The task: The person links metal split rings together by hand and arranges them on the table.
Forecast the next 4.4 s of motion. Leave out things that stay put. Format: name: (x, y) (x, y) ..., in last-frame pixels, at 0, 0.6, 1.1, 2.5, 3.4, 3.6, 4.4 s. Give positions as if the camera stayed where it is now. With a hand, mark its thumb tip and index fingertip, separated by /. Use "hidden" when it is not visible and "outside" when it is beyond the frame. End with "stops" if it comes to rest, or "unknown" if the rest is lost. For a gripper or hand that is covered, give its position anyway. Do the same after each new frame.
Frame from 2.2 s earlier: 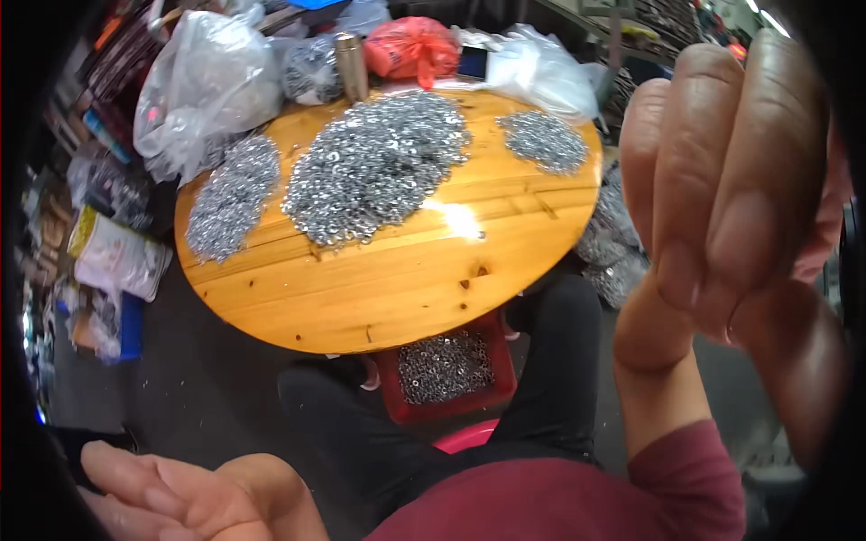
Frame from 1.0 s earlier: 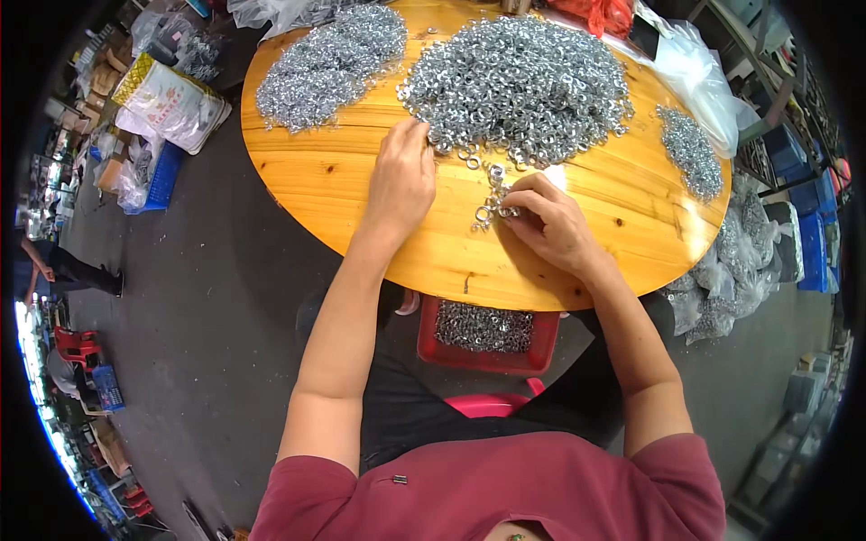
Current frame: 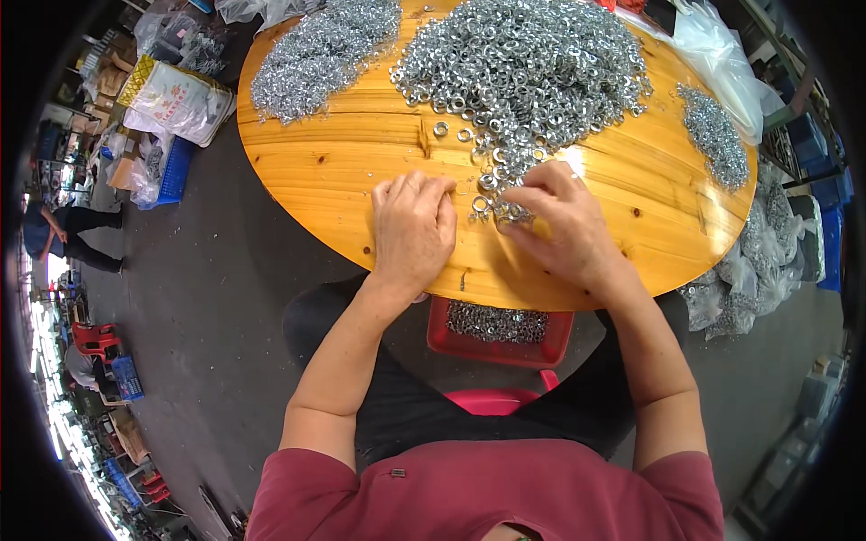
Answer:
left hand: (444, 199)/(449, 188) (440, 188)/(443, 178) (452, 230)/(451, 227) (510, 183)/(514, 172) (541, 207)/(541, 202) (548, 207)/(554, 211) (545, 200)/(548, 215)
right hand: (512, 221)/(507, 200) (497, 223)/(491, 216) (600, 186)/(599, 177) (547, 195)/(549, 185) (557, 213)/(555, 192) (559, 215)/(557, 198) (560, 213)/(563, 202)

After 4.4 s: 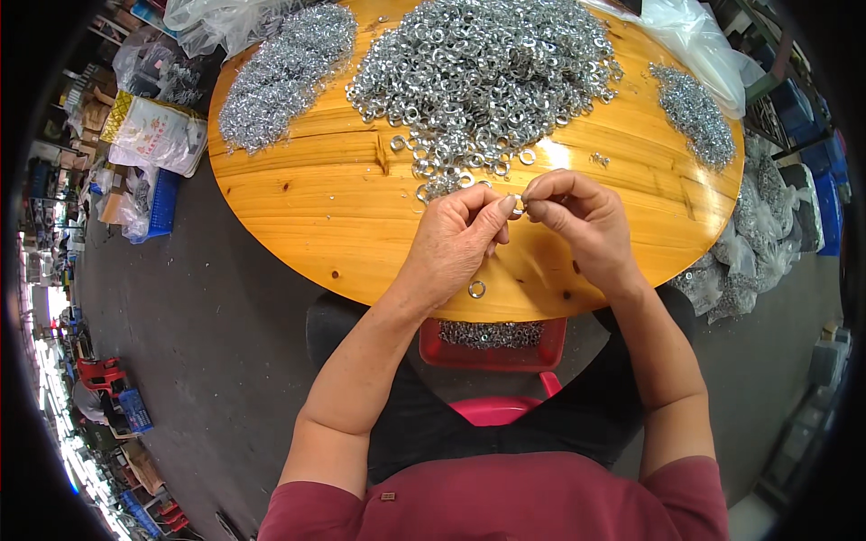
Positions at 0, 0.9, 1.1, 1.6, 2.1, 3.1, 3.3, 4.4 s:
silver metal ring: (516, 206) hidden hidden hidden (489, 276) stops
left hand: (510, 207)/(516, 223) (473, 254)/(465, 260) (474, 256)/(465, 261) (472, 260)/(459, 264) (459, 243)/(459, 241) (509, 214)/(506, 212) (488, 232)/(488, 226) (492, 210)/(494, 201)
right hand: (529, 219)/(530, 208) (509, 197)/(520, 183) (502, 187)/(516, 181) (599, 161)/(601, 154) (565, 172)/(574, 164) (595, 159)/(596, 149) (560, 183)/(557, 171) (567, 184)/(566, 176)

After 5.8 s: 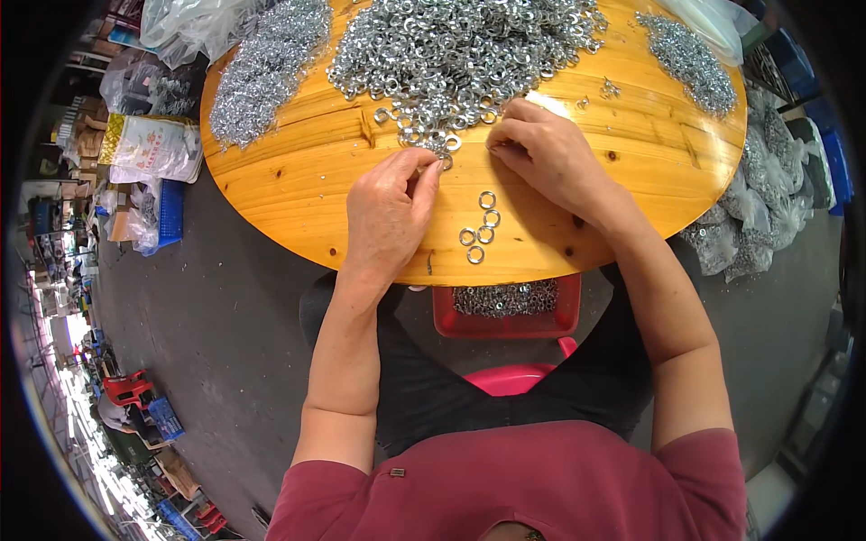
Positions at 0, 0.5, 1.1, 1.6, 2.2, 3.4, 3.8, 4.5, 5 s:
silver metal ring: hidden hidden hidden hidden hidden (479, 146) (503, 142) (514, 148) hidden
left hand: (435, 176)/(433, 173) (464, 185)/(462, 177) (473, 205)/(468, 202) (418, 212)/(413, 203) (408, 179)/(404, 165) (443, 188)/(443, 171) (468, 173)/(468, 156) (476, 171)/(475, 158) (509, 149)/(504, 150)
right hand: (507, 144)/(501, 137) (528, 171)/(524, 163) (553, 130)/(553, 121) (488, 193)/(483, 185) (452, 171)/(437, 151) (498, 145)/(483, 141) (525, 152)/(511, 131) (516, 153)/(510, 138) (535, 156)/(525, 134)

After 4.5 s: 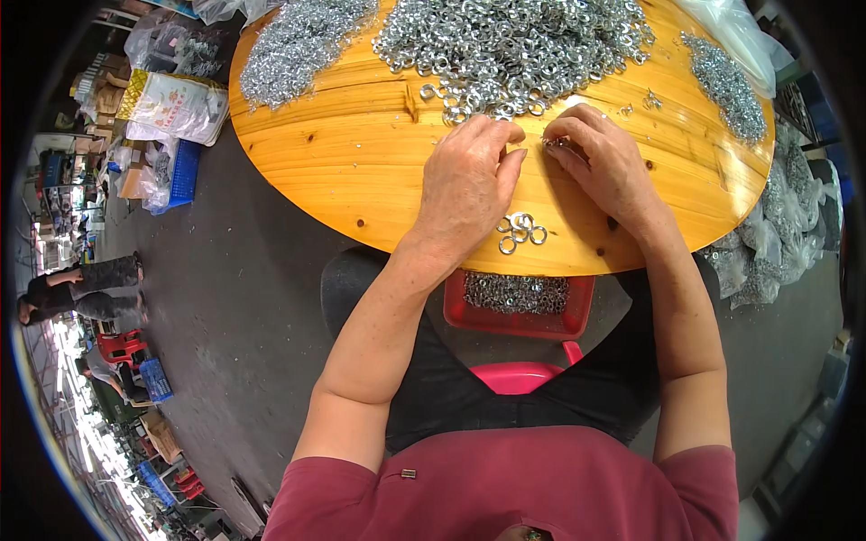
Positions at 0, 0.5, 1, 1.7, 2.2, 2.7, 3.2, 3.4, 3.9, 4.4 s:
silver metal ring: (555, 142) hidden hidden (539, 132) (542, 138) hidden hidden hidden hidden hidden
left hand: (516, 159)/(517, 145) (551, 142)/(544, 143) (547, 134)/(541, 138) (527, 134)/(527, 147) (533, 132)/(537, 139) (511, 115)/(517, 127) (524, 116)/(521, 142) (566, 129)/(566, 153) (541, 124)/(537, 140) (547, 133)/(547, 145)
right hand: (556, 147)/(552, 131) (573, 153)/(567, 129) (572, 140)/(561, 130) (550, 148)/(548, 136) (553, 141)/(551, 135) (529, 130)/(536, 126) (525, 146)/(533, 133) (560, 153)/(568, 142) (572, 142)/(561, 132) (587, 141)/(578, 136)

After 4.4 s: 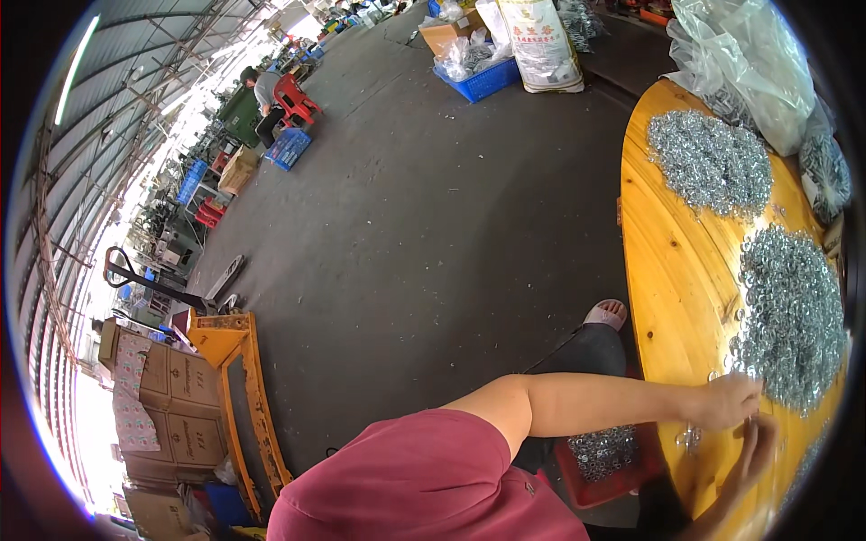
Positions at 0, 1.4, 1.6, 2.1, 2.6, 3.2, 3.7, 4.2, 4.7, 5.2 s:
silver metal ring: hidden (739, 409) (746, 419) (745, 401) (744, 382) hidden hidden hidden hidden hidden
left hand: (745, 404)/(737, 409) (737, 407)/(727, 410) (744, 410)/(736, 414) (736, 397)/(733, 402) (741, 376)/(731, 383) (729, 358)/(722, 366) (738, 395)/(734, 399) (740, 399)/(733, 405) (739, 399)/(734, 408) (743, 402)/(746, 403)
right hand: (747, 428)/(748, 421) (737, 427)/(747, 415) (737, 432)/(750, 418) (732, 434)/(743, 431) (744, 393)/(745, 396) (768, 411)/(764, 417) (745, 429)/(757, 409) (734, 418)/(750, 404) (729, 414)/(742, 409) (741, 423)/(745, 418)

